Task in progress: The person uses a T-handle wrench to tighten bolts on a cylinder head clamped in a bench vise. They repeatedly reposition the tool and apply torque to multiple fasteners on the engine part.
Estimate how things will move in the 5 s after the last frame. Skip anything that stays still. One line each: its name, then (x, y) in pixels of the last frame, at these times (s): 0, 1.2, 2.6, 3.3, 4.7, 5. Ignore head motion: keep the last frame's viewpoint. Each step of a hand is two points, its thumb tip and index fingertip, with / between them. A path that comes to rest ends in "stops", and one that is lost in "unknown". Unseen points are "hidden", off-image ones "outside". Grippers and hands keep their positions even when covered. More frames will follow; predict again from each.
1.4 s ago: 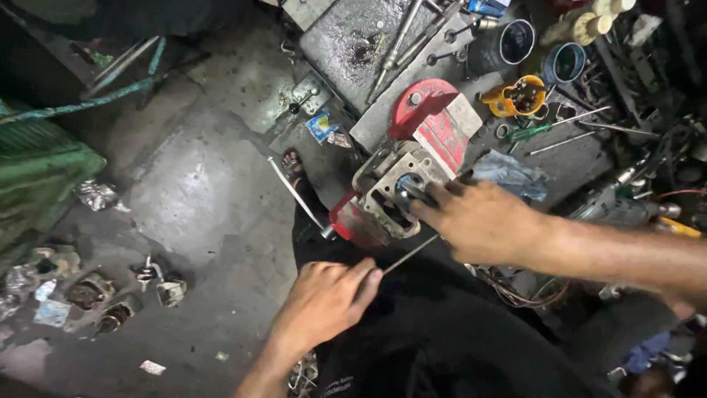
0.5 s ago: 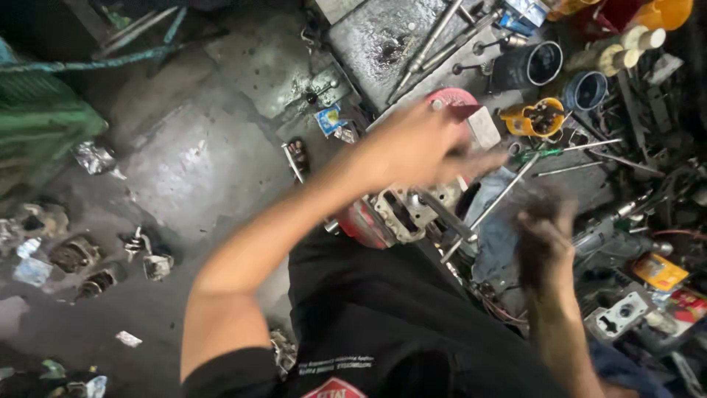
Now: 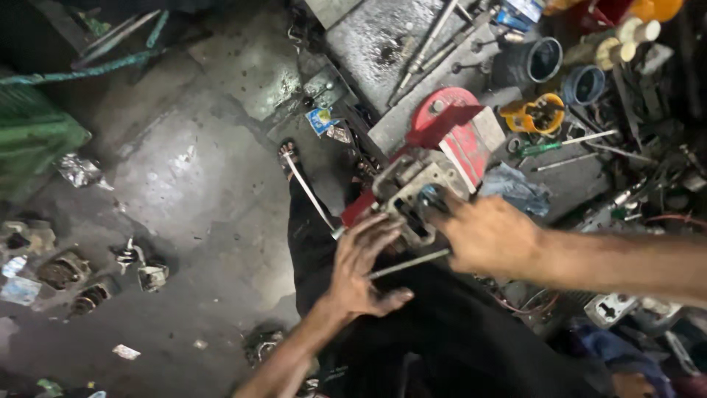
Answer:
steel T-handle wrench: (444, 227) (446, 219) (599, 185) (611, 211) (448, 219) (458, 229)
left hand: (415, 281)/(397, 219) (413, 284)/(405, 256) (274, 195)/(274, 192) (344, 187)/(345, 175) (439, 263)/(428, 248) (445, 273)/(452, 237)
right hand: (461, 255)/(423, 205) (461, 248)/(425, 203) (576, 191)/(572, 183) (594, 203)/(599, 191) (466, 209)/(460, 196) (473, 254)/(472, 213)

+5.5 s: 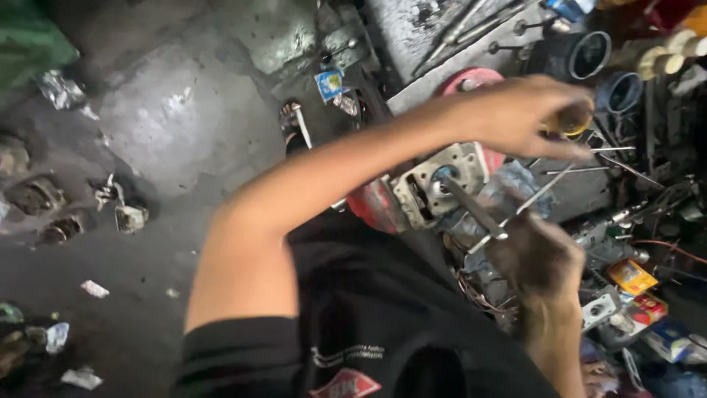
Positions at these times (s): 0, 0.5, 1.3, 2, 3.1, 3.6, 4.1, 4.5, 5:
steel T-handle wrench: (477, 212) (450, 215) (472, 221) (467, 238) (469, 238) (479, 225) (460, 238) (489, 233) (574, 300)
left hand: (590, 177)/(589, 118) (403, 268)/(397, 248) (572, 178)/(539, 134) (449, 253)/(451, 209) (452, 277)/(455, 203) (571, 177)/(517, 151) (414, 297)/(401, 268) (571, 230)/(581, 182) (450, 101)/(442, 78)
right hand: (534, 216)/(508, 194) (471, 243)/(470, 210) (548, 217)/(546, 181) (464, 267)/(454, 214) (475, 265)/(465, 222) (540, 226)/(561, 186) (482, 258)/(470, 200) (498, 220)/(462, 222) (593, 300)/(581, 275)

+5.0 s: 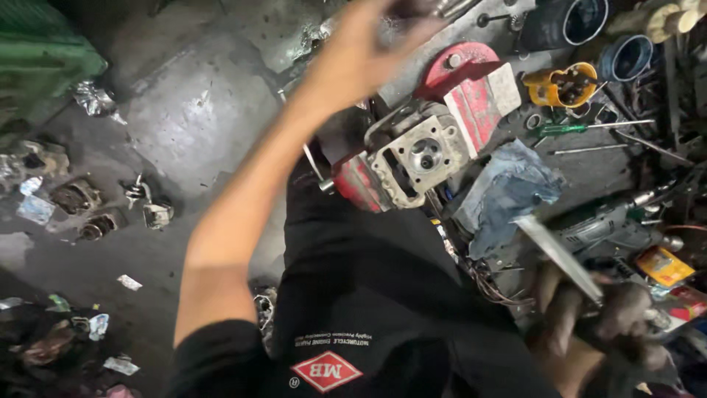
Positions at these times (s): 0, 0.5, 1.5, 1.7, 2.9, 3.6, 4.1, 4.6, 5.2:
steel T-handle wrench: (563, 263) (629, 200) (648, 153) stops
blue denim rag: (508, 193) (508, 193) (605, 258) (479, 243) (451, 196) (460, 221) (594, 187) (569, 196) (569, 196)
left hand: (427, 43)/(419, 19) (331, 132)/(323, 126) (376, 119)/(369, 107) (370, 118)/(364, 108) (359, 104)/(356, 93) (378, 111)/(377, 94) (382, 116)/(382, 98) (385, 110)/(381, 103) (387, 100)/(374, 84)
right hand: (582, 261)/(574, 237) (604, 187)/(609, 174) (592, 256)/(607, 237) (512, 242)/(522, 227) (453, 202)/(466, 181) (466, 217)/(481, 180) (527, 193)/(553, 169) (538, 128)/(544, 85) outside

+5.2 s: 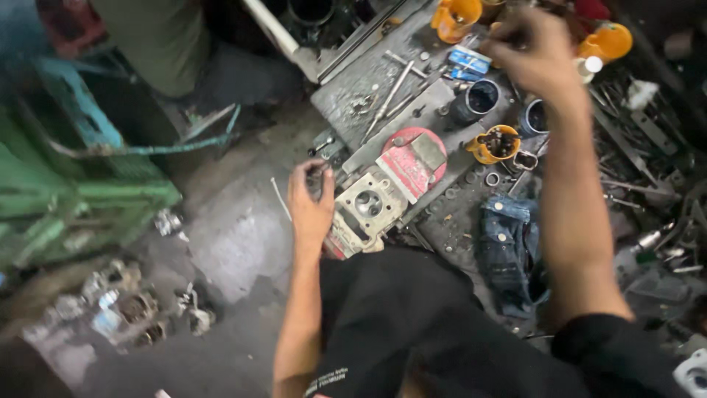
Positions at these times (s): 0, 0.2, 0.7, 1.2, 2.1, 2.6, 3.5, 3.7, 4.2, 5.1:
small engine valve: hidden (555, 94) (393, 194) (386, 203) (388, 203) (389, 202) (381, 201) (384, 208) (385, 207) (388, 228)
left hand: (331, 173)/(321, 163) (360, 176)/(345, 153) (366, 183)/(374, 171) (367, 181)/(369, 167) (369, 180)/(366, 164) (371, 177)/(360, 152) (364, 175)/(353, 149) (365, 173)/(357, 152) (361, 168)/(354, 152) (355, 161)/(361, 154)
right hand: (496, 50)/(496, 39) (510, 118)/(542, 88) (406, 200)/(414, 198) (396, 213)/(403, 212) (388, 222)/(392, 205) (386, 224)/(390, 202) (402, 238)/(406, 202) (398, 244)/(403, 211) (389, 242)/(391, 199) (430, 237)/(430, 228)

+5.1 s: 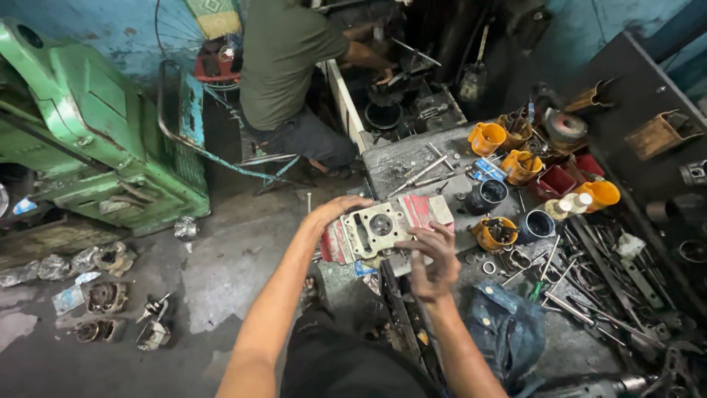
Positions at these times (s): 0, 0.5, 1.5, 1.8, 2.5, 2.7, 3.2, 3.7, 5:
aluminium cylinder head: (377, 229) (377, 229) (364, 230) (363, 224) (314, 304) (360, 295) (437, 340) (493, 391) (513, 371)
small engine valve: (380, 224) (365, 210) (354, 212) (354, 212) hidden hidden hidden hidden hidden
steel vise handle: (309, 206) (309, 206) (304, 240) (311, 284) hidden hidden hidden hidden hidden
left hand: (366, 203)/(371, 204) (362, 196)/(366, 201) (311, 236)/(311, 231) (319, 308)/(323, 318) (263, 286)/(343, 279) (323, 270)/(381, 266) (375, 356)/(441, 281) (442, 396)/(524, 328) (443, 361)/(553, 320)
right hand: (409, 248)/(411, 230) (378, 222)/(388, 204) (364, 237)/(362, 232) (367, 231)/(366, 226) (406, 290)/(383, 258) (446, 305)/(407, 257) (445, 378)/(536, 376) outside outside

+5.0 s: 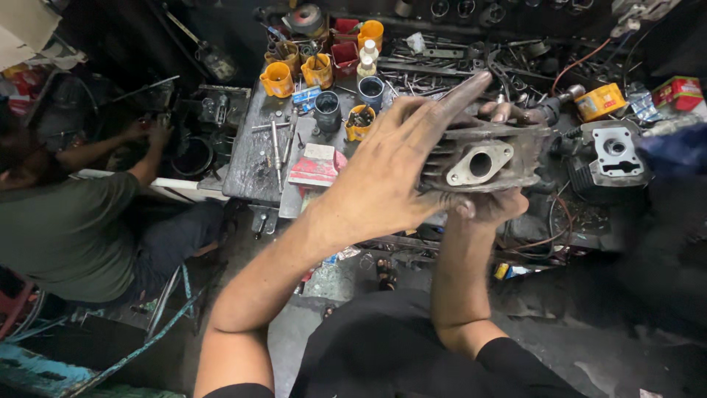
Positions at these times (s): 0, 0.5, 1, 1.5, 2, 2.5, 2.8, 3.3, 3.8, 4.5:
aluminium cylinder head: (486, 158) (470, 169) (432, 186) (417, 157) (404, 172) (366, 179) (368, 181) (376, 185) (374, 209) (335, 219)
small engine valve: hidden hidden (415, 166) (398, 145) (401, 171) (356, 185) (358, 187) (369, 192) (372, 211) (337, 213)
left hand: (456, 210)/(479, 86) (451, 235)/(473, 110) (373, 240)/(423, 164) (341, 176)/(391, 153) (392, 263)/(327, 161) (389, 239)/(293, 159) (399, 229)/(304, 179) (408, 229)/(318, 190) (375, 269)/(324, 187) (271, 247)/(252, 215)
right hand: (512, 182)/(522, 119) (491, 189)/(536, 121) (434, 249)/(512, 220) (409, 215)/(469, 188) (430, 218)/(471, 225) (372, 220)/(385, 208) (385, 215)/(394, 205) (409, 218)/(411, 226) (457, 209)/(443, 176) (351, 214)/(339, 206)

